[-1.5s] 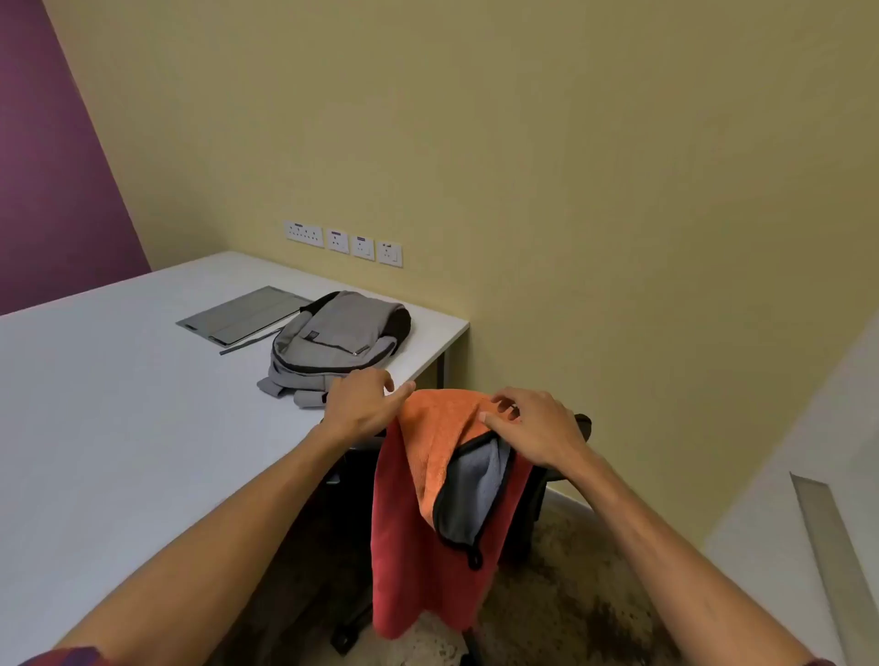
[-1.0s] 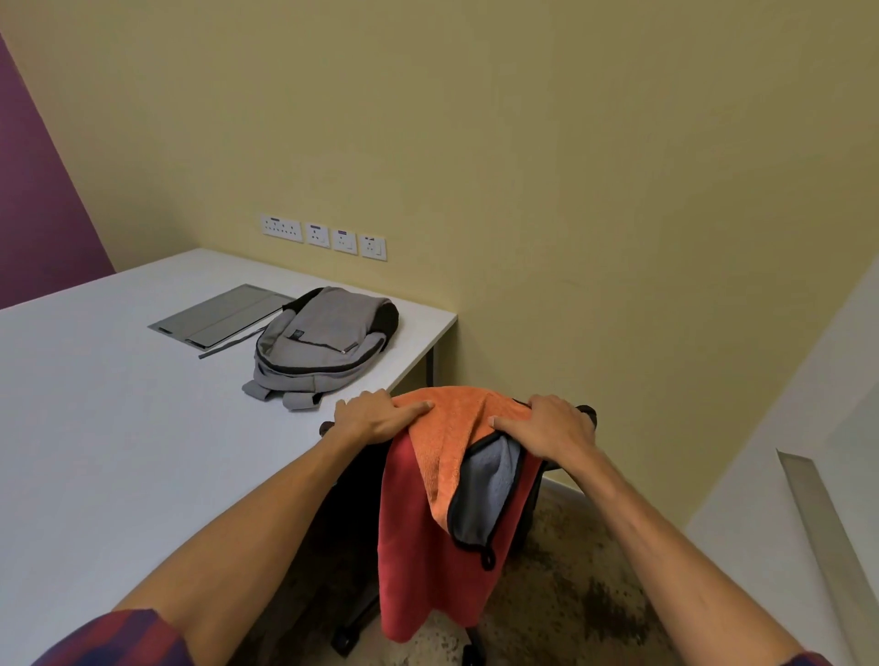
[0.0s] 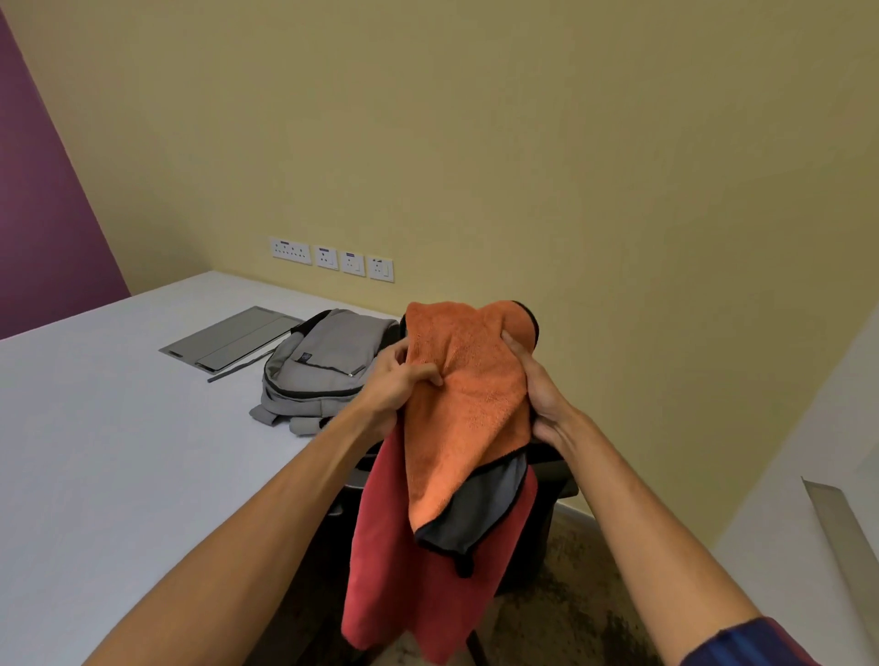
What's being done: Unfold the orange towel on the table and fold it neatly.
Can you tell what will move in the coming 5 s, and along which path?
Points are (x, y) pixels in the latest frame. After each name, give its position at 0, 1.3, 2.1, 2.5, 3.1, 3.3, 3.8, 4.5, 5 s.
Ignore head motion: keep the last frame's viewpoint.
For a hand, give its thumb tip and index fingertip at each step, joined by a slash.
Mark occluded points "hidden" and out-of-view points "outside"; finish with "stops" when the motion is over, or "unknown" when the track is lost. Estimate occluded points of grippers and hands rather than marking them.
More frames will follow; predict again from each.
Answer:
orange towel with gray back and black trim: (467, 405) (155, 396) (91, 367) (21, 315) (58, 481) (59, 490) (76, 490) (92, 483) (128, 442)
red shirt: (409, 563) (131, 552) (147, 497) (70, 437) (103, 530) (109, 534) (90, 553) (119, 538) (163, 494)
left hand: (445, 386)/(448, 358) (177, 391)/(148, 319) (94, 359)/(41, 319) (51, 370)/outside (30, 492)/(29, 496) (13, 494)/(28, 506) (41, 510)/(47, 506) (86, 512)/(45, 524) (128, 456)/(101, 472)
right hand: (499, 337)/(477, 358) (198, 367)/(215, 345) (107, 382)/(121, 365) (43, 332)/(55, 319) (98, 453)/(108, 451) (111, 451)/(138, 443) (88, 509)/(83, 482) (119, 467)/(133, 453) (166, 411)/(169, 419)

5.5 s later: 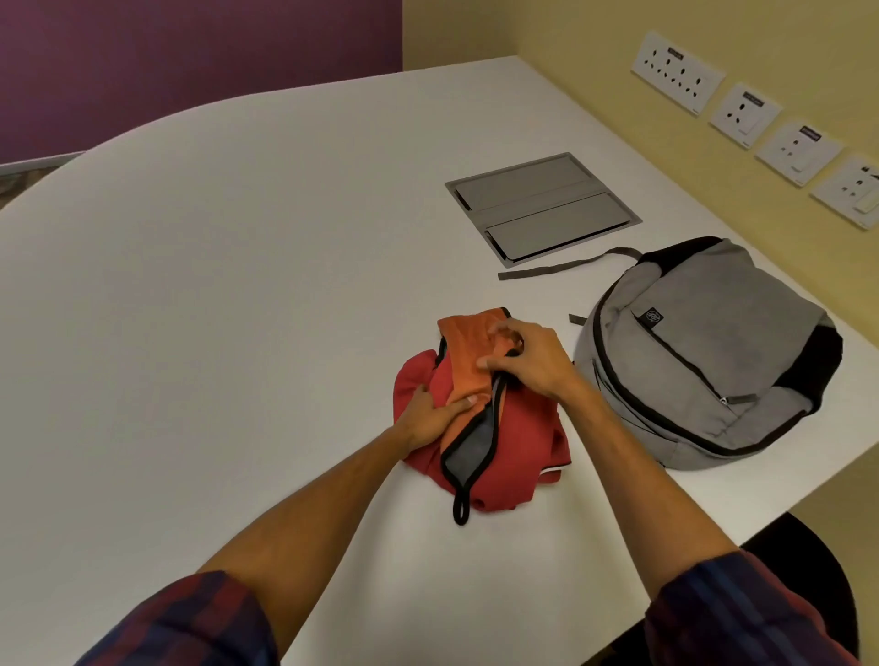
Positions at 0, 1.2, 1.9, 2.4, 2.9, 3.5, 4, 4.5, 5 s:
orange towel with gray back and black trim: (472, 389) (424, 366) (320, 262) (287, 346) (302, 402) (310, 401) (312, 383) (311, 362) (290, 307)
red shirt: (494, 446) (485, 428) (485, 428) (485, 428) (490, 417) (533, 404) (512, 408) stops
left hand: (481, 393)/(452, 381) (380, 328)/(385, 323) (182, 277)/(202, 264) (153, 401)/(168, 386) (212, 492)/(220, 480) (280, 471)/(292, 469) (288, 434)/(302, 425) (235, 421)/(245, 416) (138, 301)/(154, 292)
right hand: (484, 362)/(490, 335) (452, 234)/(442, 234) (402, 131)/(394, 126) (379, 347)/(360, 339) (399, 469)/(399, 405) (469, 437)/(465, 395) (385, 449)/(390, 429) (382, 353)/(383, 347) (382, 236)/(377, 233)

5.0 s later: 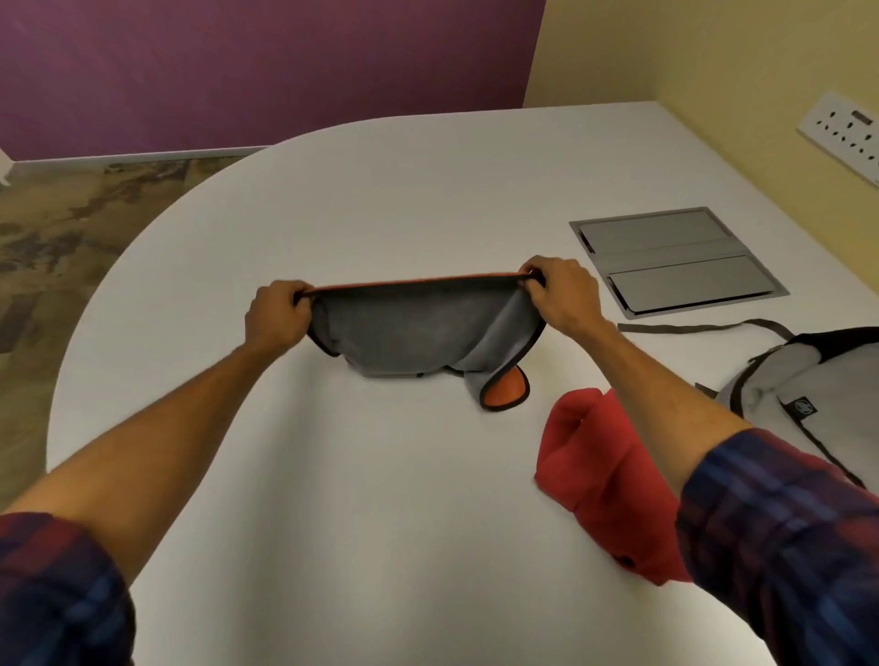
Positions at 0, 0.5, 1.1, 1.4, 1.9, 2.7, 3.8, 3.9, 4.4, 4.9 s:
orange towel with gray back and black trim: (426, 327) (420, 285) (413, 461) (404, 479) (402, 471) (411, 466) (405, 460) (404, 459) (401, 460) (402, 450)
left hand: (303, 299)/(314, 292) (267, 256)/(284, 248) (277, 550)/(278, 552) (296, 488)/(292, 501) (326, 381)/(309, 412) (355, 362)/(353, 362) (301, 421)/(292, 426) (296, 425)/(291, 430) (290, 428)/(285, 434) (285, 417)/(283, 416)
right hand: (531, 275)/(524, 270) (554, 246)/(540, 233) (508, 563)/(519, 565) (475, 514)/(487, 514) (441, 433)/(453, 389) (433, 436)/(444, 395) (520, 447)/(534, 442) (519, 449)/(527, 448) (512, 440)/(518, 448) (520, 434)/(522, 436)

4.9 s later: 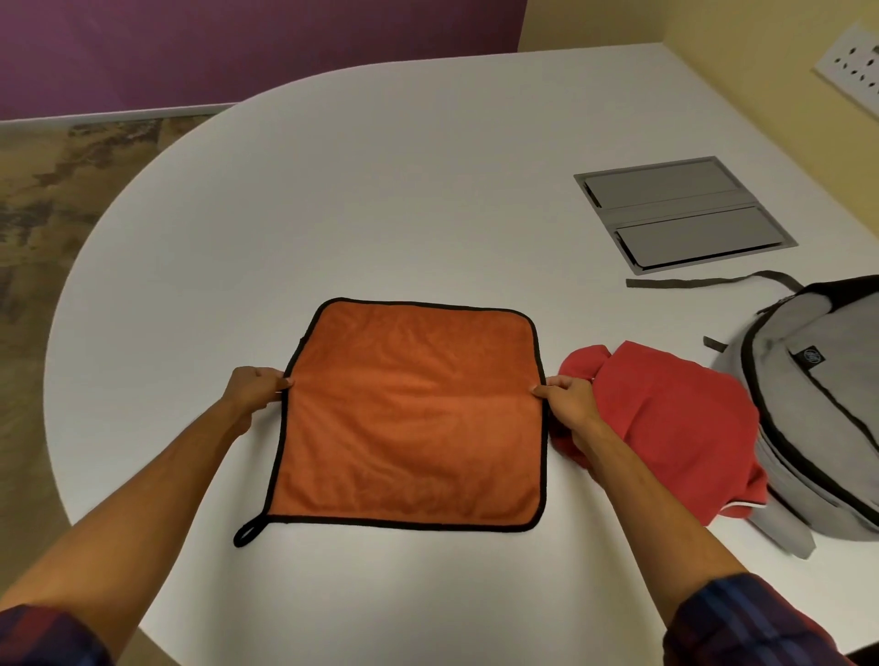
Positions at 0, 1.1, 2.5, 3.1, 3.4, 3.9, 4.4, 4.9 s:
orange towel with gray back and black trim: (415, 412) (411, 390) (411, 401) (414, 402) (415, 405) (421, 399) (388, 388) (364, 384)
left hand: (293, 382)/(292, 382) (273, 439)/(278, 427) (296, 344)/(296, 342) (323, 361)/(318, 336) (369, 389)/(377, 366) (431, 415)/(405, 360) (421, 340)/(416, 351) (330, 351)/(330, 353)
right hand: (533, 391)/(535, 394) (535, 423)/(546, 398) (535, 363)/(534, 367) (521, 373)/(543, 375) (517, 397)/(534, 406) (536, 372)/(544, 374) (406, 374)/(410, 355) (327, 408)/(327, 398)

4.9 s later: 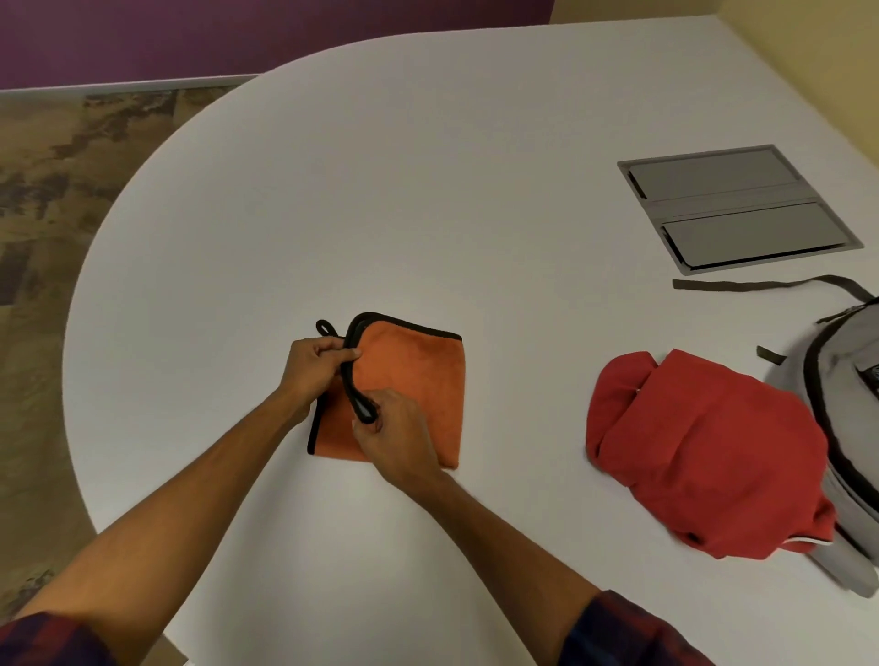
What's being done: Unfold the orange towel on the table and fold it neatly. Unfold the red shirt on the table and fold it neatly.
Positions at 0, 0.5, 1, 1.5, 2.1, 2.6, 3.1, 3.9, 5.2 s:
orange towel with gray back and black trim: (394, 389) (387, 397) (393, 398) (392, 400) (356, 390) (351, 400) (351, 400) (339, 341) (308, 324)
left hand: (359, 352)/(359, 353) (330, 374)/(324, 382) (377, 416)/(377, 380) (415, 381)/(417, 395) (333, 355)/(335, 350) (349, 361)/(351, 337) (361, 381)/(355, 348) (348, 340)/(342, 313) (327, 328)/(310, 292)
right hand: (356, 414)/(356, 403) (315, 456)/(327, 435) (437, 418)/(466, 395) (434, 406)/(438, 381) (329, 455)/(340, 407) (345, 437)/(357, 393) (343, 432)/(370, 387) (350, 385)/(362, 344) (357, 370)/(359, 341)

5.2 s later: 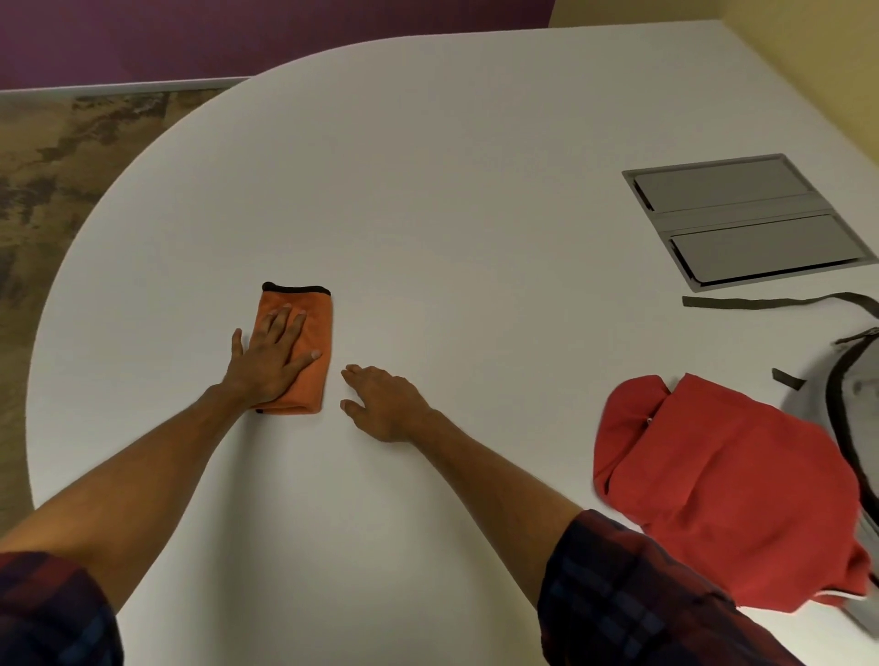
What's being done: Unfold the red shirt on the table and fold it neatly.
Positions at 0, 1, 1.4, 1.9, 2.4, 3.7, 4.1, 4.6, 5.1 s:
orange towel with gray back and black trim: (293, 349) (302, 371) stops
red shirt: (731, 488) (740, 490) (802, 542) (725, 525) (698, 506) (761, 577) (837, 476) (790, 501) (797, 557)
left hand: (314, 351)/(297, 311) (520, 440)/(499, 418) (647, 499)/(632, 415) (652, 459)/(628, 472) (632, 403)/(617, 406) (828, 367)/(876, 336) (709, 457)/(699, 434) (446, 447)/(440, 404) (415, 489)/(470, 449)
right hand: (346, 400)/(349, 366) (652, 482)/(676, 454) (755, 457)/(728, 426) (850, 431)/(844, 400) (651, 514)/(649, 487) (756, 411)/(761, 364) outside outside outside

